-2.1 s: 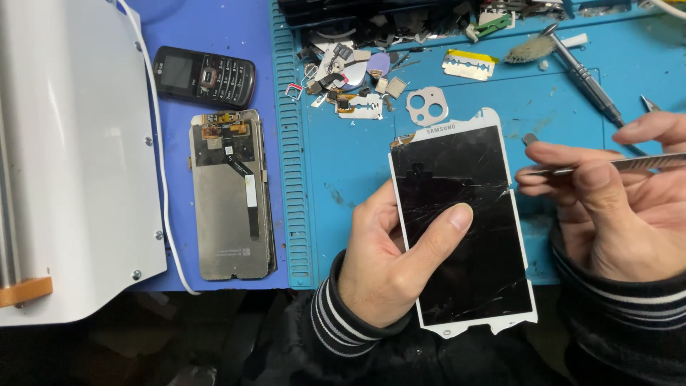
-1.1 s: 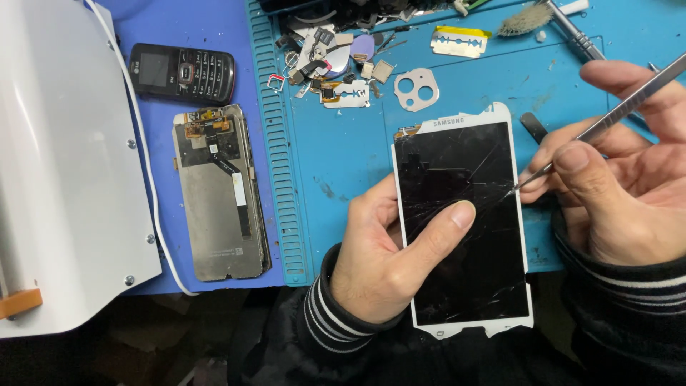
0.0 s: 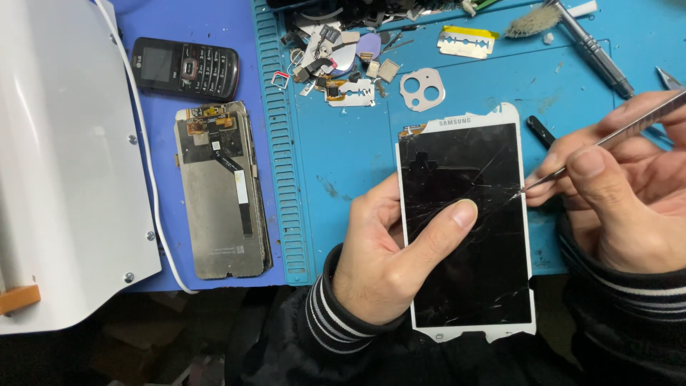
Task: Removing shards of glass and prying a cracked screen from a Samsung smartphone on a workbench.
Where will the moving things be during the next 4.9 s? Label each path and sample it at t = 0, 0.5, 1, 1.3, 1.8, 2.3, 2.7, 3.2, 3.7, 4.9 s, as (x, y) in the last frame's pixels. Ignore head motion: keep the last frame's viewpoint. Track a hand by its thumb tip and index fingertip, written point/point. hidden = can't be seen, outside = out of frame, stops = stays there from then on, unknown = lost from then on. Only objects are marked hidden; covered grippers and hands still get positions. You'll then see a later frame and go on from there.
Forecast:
cracked white Samsung screen: (466, 223) (465, 225) (465, 231) (467, 231) (467, 231) (468, 238) (470, 235) (477, 238) (463, 228) (474, 229)
metal tweezers: (615, 137) (610, 138) (605, 130) (604, 124) (604, 121) (605, 117) (606, 122) (620, 106) (629, 103) (668, 114)
left hand: (463, 219)/(472, 192) (462, 219)/(472, 198) (459, 216)/(473, 200) (463, 217)/(476, 189) (462, 214)/(476, 182) (463, 219)/(479, 192) (467, 219)/(482, 191) (471, 214)/(490, 189) (452, 204)/(473, 167) (466, 214)/(487, 180)
right hand: (587, 155)/(621, 107) (586, 154)/(620, 106) (565, 159)/(595, 113) (566, 161)/(580, 119) (565, 159)/(576, 116) (564, 161)/(567, 118) (571, 162)/(576, 117) (578, 158)/(572, 117) (591, 146)/(582, 107) (615, 142)/(614, 114)

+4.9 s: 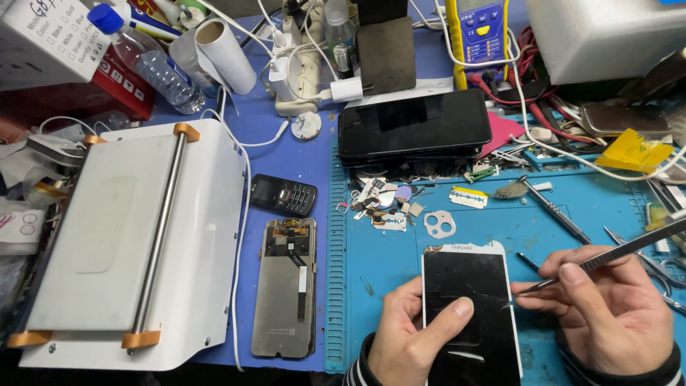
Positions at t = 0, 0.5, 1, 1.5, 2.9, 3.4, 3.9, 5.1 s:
cracked white Samsung screen: (471, 325) (470, 329) (470, 328) (469, 330) (455, 316) (455, 318) (453, 311) (456, 317)
metal tweezers: (603, 258) (598, 259) (594, 260) (594, 261) (558, 263) (547, 260) (559, 266) (555, 262)
left hand: (463, 311)/(476, 289) (463, 311)/(478, 293) (461, 311)/(474, 292) (462, 311)/(476, 292) (444, 298)/(460, 281) (442, 294)/(459, 280) (439, 291)/(456, 282) (443, 296)/(458, 278)
right hand: (575, 275)/(569, 256) (568, 278)/(567, 256) (566, 277)/(564, 254) (566, 278)/(562, 257) (551, 273)/(548, 252) (538, 276)/(527, 252) (550, 269)/(549, 251) (544, 273)/(540, 253)

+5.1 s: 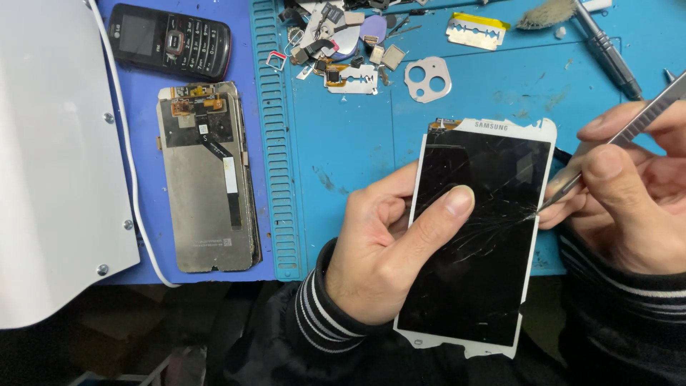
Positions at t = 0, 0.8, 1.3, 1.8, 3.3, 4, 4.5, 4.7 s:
cracked white Samsung screen: (476, 237) (483, 232) (490, 236) (486, 242) (475, 216) (454, 212) (458, 216) (455, 210)
metal tweezers: (627, 134) (622, 128) (620, 128) (631, 131) (642, 161) (608, 210) (601, 219) (631, 196)
left hand: (461, 206)/(485, 173) (471, 211)/(486, 191) (475, 218)/(494, 189) (471, 210)/(492, 171) (465, 207)/(476, 164) (446, 207)/(426, 121) (444, 207)/(431, 130) (450, 210)/(437, 132)
right hand: (605, 152)/(603, 118) (597, 156)/(597, 126) (604, 159)/(590, 121) (620, 159)/(600, 139) (662, 145)/(636, 131) (574, 208)/(612, 202) (556, 202)/(590, 210) (623, 184)/(642, 166)

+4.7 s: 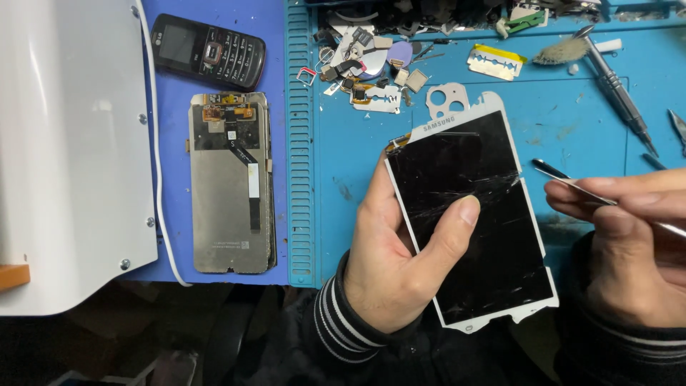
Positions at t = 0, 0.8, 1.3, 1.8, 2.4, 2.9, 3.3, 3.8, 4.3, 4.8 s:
cracked white Samsung screen: (472, 214) (483, 228) (487, 226) (499, 252) (505, 260) (507, 262) (488, 247) (480, 245) (474, 238) (472, 234)
metal tweezers: (632, 211) (645, 171) (644, 177) (643, 148) (640, 155) (646, 155) (671, 148) (646, 172) (641, 173) (643, 190)
left hand: (466, 214)/(456, 142) (480, 218)/(488, 165) (508, 233)/(497, 181) (515, 231)/(518, 191) (520, 242)/(518, 212) (523, 238)/(522, 206) (501, 223)/(503, 192) (493, 221)/(498, 189) (485, 219)/(489, 182) (483, 219)/(487, 183)
right hand: (624, 200)/(642, 184) (628, 176)/(653, 134) (619, 185)/(667, 148) (591, 179)/(612, 140) (590, 185)/(605, 148) (595, 185)/(610, 149) (599, 181)/(631, 148) (602, 188)/(630, 155) (616, 171)/(645, 146) (615, 189)/(649, 160)

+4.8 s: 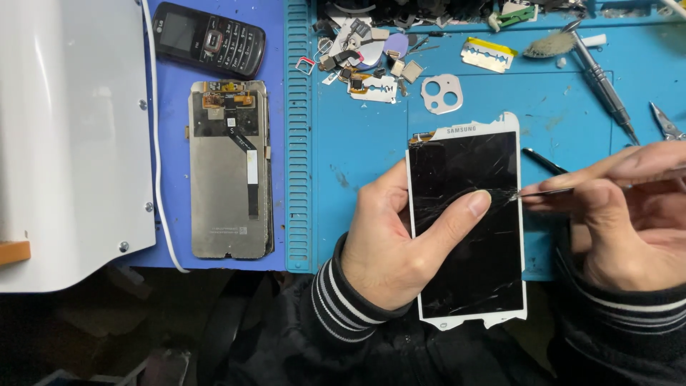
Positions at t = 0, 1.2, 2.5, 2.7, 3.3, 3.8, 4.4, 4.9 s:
cracked white Samsung screen: (466, 222) (469, 221) (469, 219) (471, 220) (472, 220) (486, 239) (479, 237) (489, 248)
metal tweezers: (622, 183) (622, 196) (633, 206) (629, 206) (638, 197) (561, 164) (558, 173) (593, 159)
left hand: (476, 207)/(479, 174) (473, 202)/(475, 169) (472, 201)/(476, 171) (473, 200)/(476, 171) (474, 200)/(475, 171) (492, 218)/(494, 179) (500, 235)/(508, 186) (495, 228)/(497, 186)
right hand: (597, 183)/(627, 155) (590, 186)/(621, 179) (603, 190)/(634, 182) (585, 191)/(611, 188) (598, 178)/(633, 178) (514, 217)/(516, 175) (519, 204)/(508, 202) (545, 182)/(526, 182)

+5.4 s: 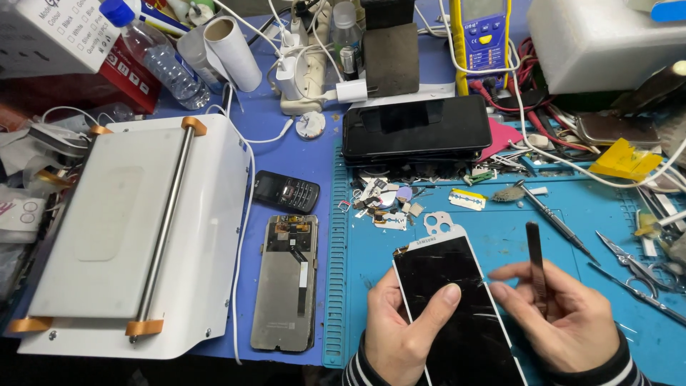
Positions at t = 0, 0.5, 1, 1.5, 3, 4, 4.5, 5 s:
cracked white Samsung screen: (459, 316) (459, 317) (463, 316) (452, 304) (451, 307) (451, 301) (449, 294) (453, 305)
metal tweezers: (537, 268) (601, 268) (603, 274) (575, 275) (563, 281) (569, 282) stops
left hand: (451, 295)/(449, 278) (456, 298)/(456, 273) (460, 294)/(460, 262) (449, 290)/(452, 272) (445, 289)/(452, 271) (448, 290)/(451, 275) (459, 298)/(457, 285) (457, 295)/(464, 283)
right hand: (499, 297)/(496, 273) (600, 268)/(551, 258) (574, 272)/(579, 259) (559, 268)/(573, 256) (555, 277)/(561, 257) (560, 277)/(569, 260) (557, 280)/(567, 273) (560, 278)/(569, 261)

